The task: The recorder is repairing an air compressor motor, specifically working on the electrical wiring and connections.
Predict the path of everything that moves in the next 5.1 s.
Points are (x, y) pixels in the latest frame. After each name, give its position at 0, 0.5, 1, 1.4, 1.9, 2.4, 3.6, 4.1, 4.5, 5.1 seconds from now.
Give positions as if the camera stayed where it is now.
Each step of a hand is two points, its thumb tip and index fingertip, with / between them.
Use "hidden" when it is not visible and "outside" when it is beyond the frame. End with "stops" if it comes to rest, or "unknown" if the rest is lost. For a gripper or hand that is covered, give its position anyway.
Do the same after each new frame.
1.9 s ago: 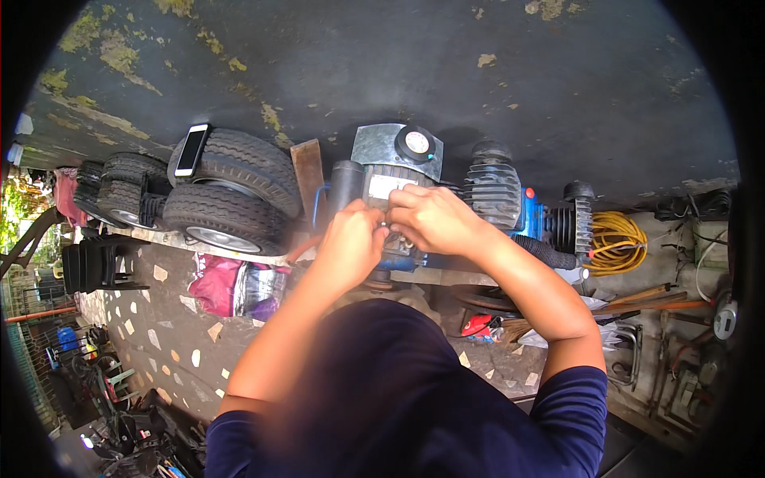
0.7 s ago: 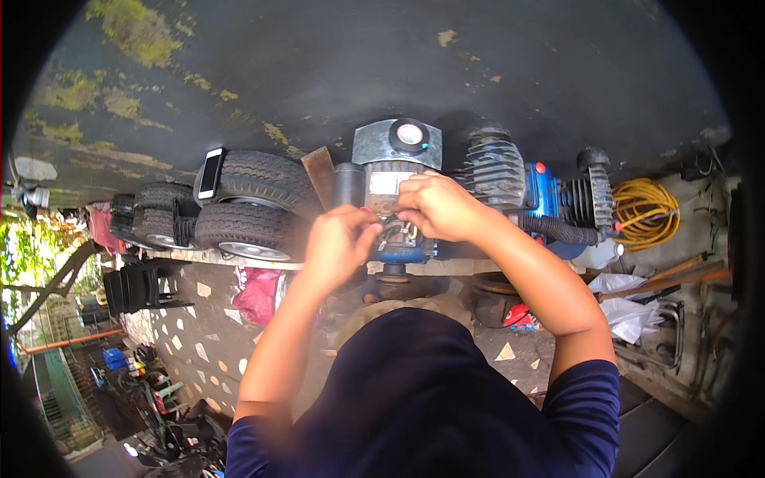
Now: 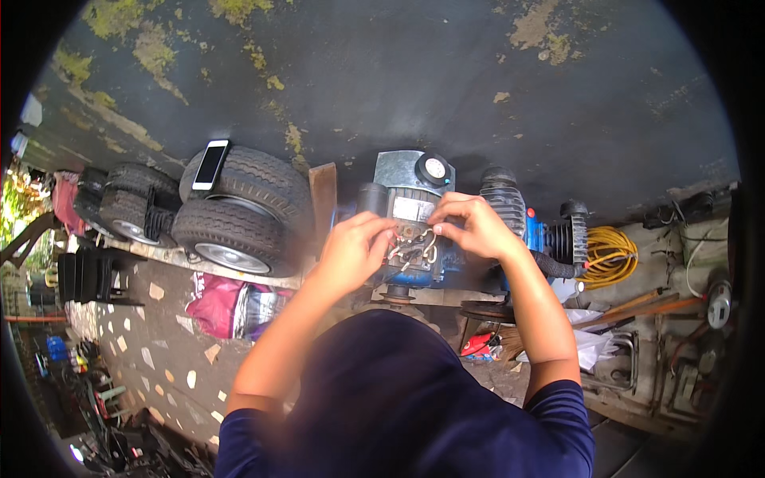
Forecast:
left hand: (396, 240)/(398, 230) (408, 247)/(411, 239) (421, 272)/(415, 257) (416, 266)/(413, 257) (406, 256)/(404, 252) (397, 246)/(396, 238) (248, 291)/(249, 288) (376, 261)/(376, 252) (398, 252)/(397, 242) (408, 188)/(418, 164)
right hand: (436, 232)/(432, 225) (436, 252)/(432, 240) (427, 265)/(425, 255) (428, 261)/(425, 249) (427, 245)/(427, 240) (417, 242)/(416, 234) (435, 247)/(427, 238) (439, 247)/(437, 235) (427, 244)/(423, 229) (432, 189)/(444, 168)

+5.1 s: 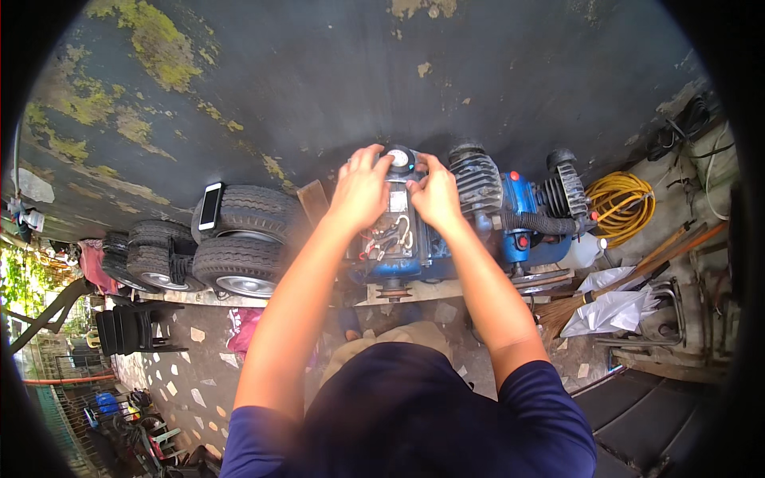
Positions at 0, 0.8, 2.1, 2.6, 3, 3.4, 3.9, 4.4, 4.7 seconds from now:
roll of black electrical tape: (398, 159) (321, 280) (293, 335) (317, 339) (316, 347) hidden hidden hidden hidden
strip of black tape: hidden hidden hidden (340, 335) (340, 337) (353, 328) (362, 333) (567, 319) (461, 257)
left hand: (382, 186)/(385, 161) (333, 307)/(315, 290) (310, 363)/(297, 346) (336, 354)/(335, 329) (327, 361)/(337, 339) (336, 344)/(341, 336) (347, 349)/(345, 342) (332, 201)/(335, 194) (423, 175)/(426, 135)
right hand: (408, 181)/(415, 158) (349, 287)/(349, 274) (317, 338)/(317, 328) (350, 352)/(352, 343) (340, 346)/(355, 337) (342, 341)/(358, 297) (357, 354)/(359, 329) (553, 306)/(554, 298) (464, 267)/(458, 240)

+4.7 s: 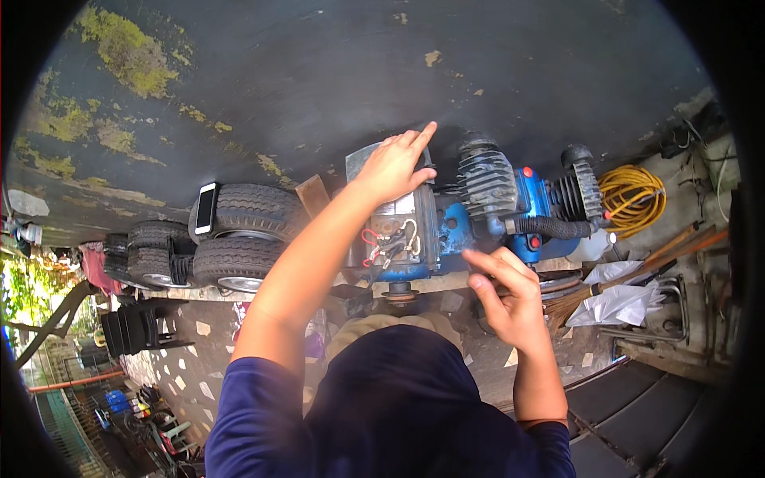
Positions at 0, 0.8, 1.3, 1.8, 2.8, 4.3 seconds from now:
bundle of motor wires: (392, 244) (391, 247) (401, 245) (401, 248) (409, 242) (393, 240)
strip of black tape: (473, 268) (396, 240) (397, 233) (397, 236) hidden hidden
left hand: (431, 171)/(434, 128) (388, 258)/(378, 237) (389, 237)/(385, 231) (388, 238)/(382, 234) (393, 236)/(392, 230) (374, 240)/(382, 233)
right hand: (476, 277)/(471, 249) (409, 244)/(398, 225) (409, 229)/(402, 214) (407, 227)/(410, 224) (404, 216)/(374, 201) (394, 241)/(400, 223)

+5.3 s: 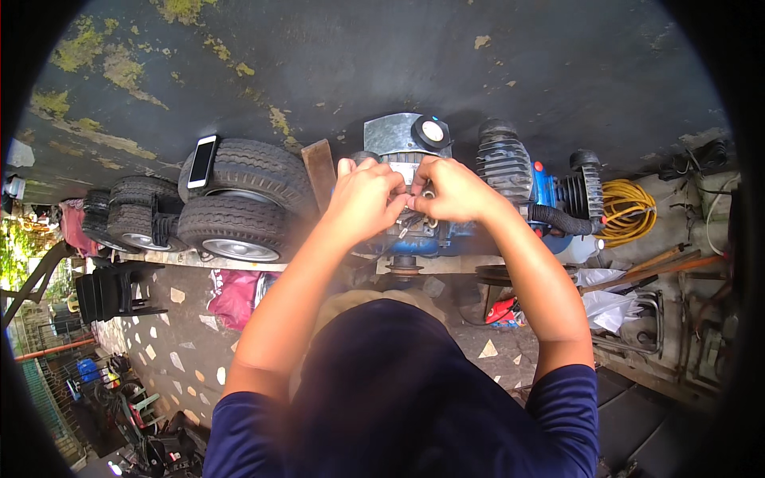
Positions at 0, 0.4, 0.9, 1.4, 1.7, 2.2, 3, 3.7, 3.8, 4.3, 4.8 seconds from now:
roll of black electrical tape: (432, 133) (432, 133) (432, 133) (432, 133) (432, 133) (432, 133) (432, 133) (396, 160) (379, 191) (351, 259) hidden
strip of black tape: hidden hidden hidden hidden hidden hidden hidden hidden hidden (380, 253) (388, 290)
left hand: (400, 201)/(400, 192) (404, 206)/(403, 198) (408, 207)/(395, 191) (399, 204)/(399, 204) (392, 200)/(392, 194) (389, 201)/(394, 190) (400, 202)/(401, 195) (406, 182)/(398, 146) (389, 215)/(393, 165) (364, 276)/(375, 247) (367, 305)/(373, 293)
right hand: (415, 204)/(422, 192) (425, 200)/(424, 192) (413, 193)/(413, 185) (468, 200)/(472, 197) (438, 261)/(440, 258) (449, 282)/(452, 281) (452, 192)/(453, 178) (420, 188)/(427, 161) (407, 220)/(411, 198) (383, 270)/(384, 267) (389, 293)/(415, 275)

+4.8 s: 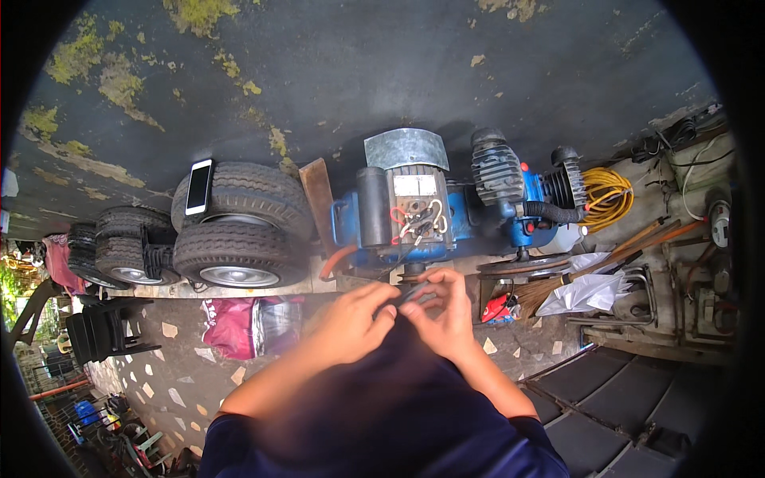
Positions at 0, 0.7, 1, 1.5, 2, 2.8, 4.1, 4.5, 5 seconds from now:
strip of black tape: (410, 294) (420, 296) (415, 304) (536, 284) (425, 210) (419, 213) (433, 215) (423, 215) hidden
left hand: (392, 311)/(395, 299) (400, 326)/(407, 309) (406, 321)/(402, 308) (410, 157)/(416, 127) (430, 142)/(428, 117) (411, 219)/(409, 214) (416, 226)/(415, 221) (414, 223)/(414, 215) (415, 220)/(413, 216)
right hand: (412, 297)/(433, 277) (417, 313)/(421, 286) (423, 317)/(421, 304) (527, 281)/(527, 275) (438, 217)/(425, 198) (428, 215)/(415, 166) (436, 207)/(443, 208) (435, 212)/(438, 211) (434, 210)/(430, 201)

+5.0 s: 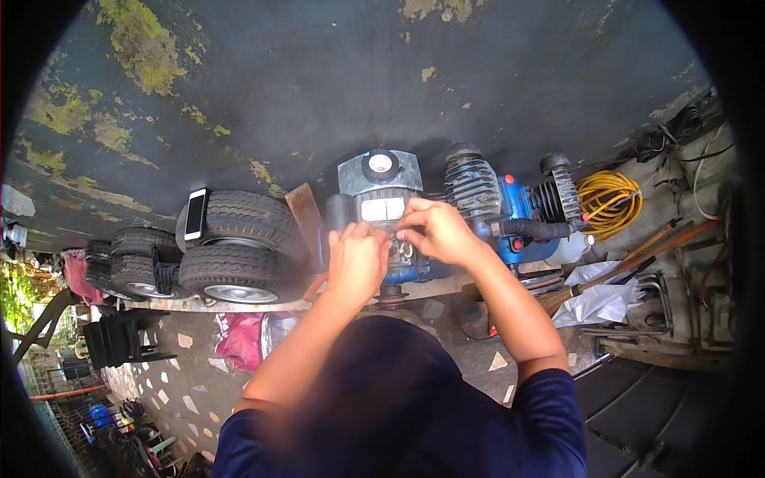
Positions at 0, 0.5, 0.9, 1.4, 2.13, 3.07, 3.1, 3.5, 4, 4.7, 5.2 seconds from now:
roll of black electrical tape: (380, 165) (380, 165) (380, 165) (380, 165) (380, 165) (375, 166) (371, 166) (339, 249) hidden hidden (398, 163)
strip of black tape: hidden hidden hidden hidden hidden hidden hidden hidden (377, 332) (542, 373) (396, 255)
left hand: (386, 243)/(384, 239) (376, 242)/(374, 232) (380, 242)/(376, 236) (379, 247)/(375, 241) (380, 244)/(370, 240) (382, 180)/(374, 158) (380, 178)/(371, 158) (363, 260)/(345, 249) (360, 348)/(361, 340) (301, 213)/(306, 212) (416, 171)/(415, 135)
right hand: (405, 232)/(401, 224) (406, 230)/(402, 224) (403, 231)/(395, 221) (396, 241)/(390, 233) (402, 236)/(400, 229) (393, 174)/(396, 161) (390, 175)/(393, 163) (398, 261)/(401, 255) (371, 333)/(392, 291) (527, 365)/(529, 361) (414, 266)/(398, 247)

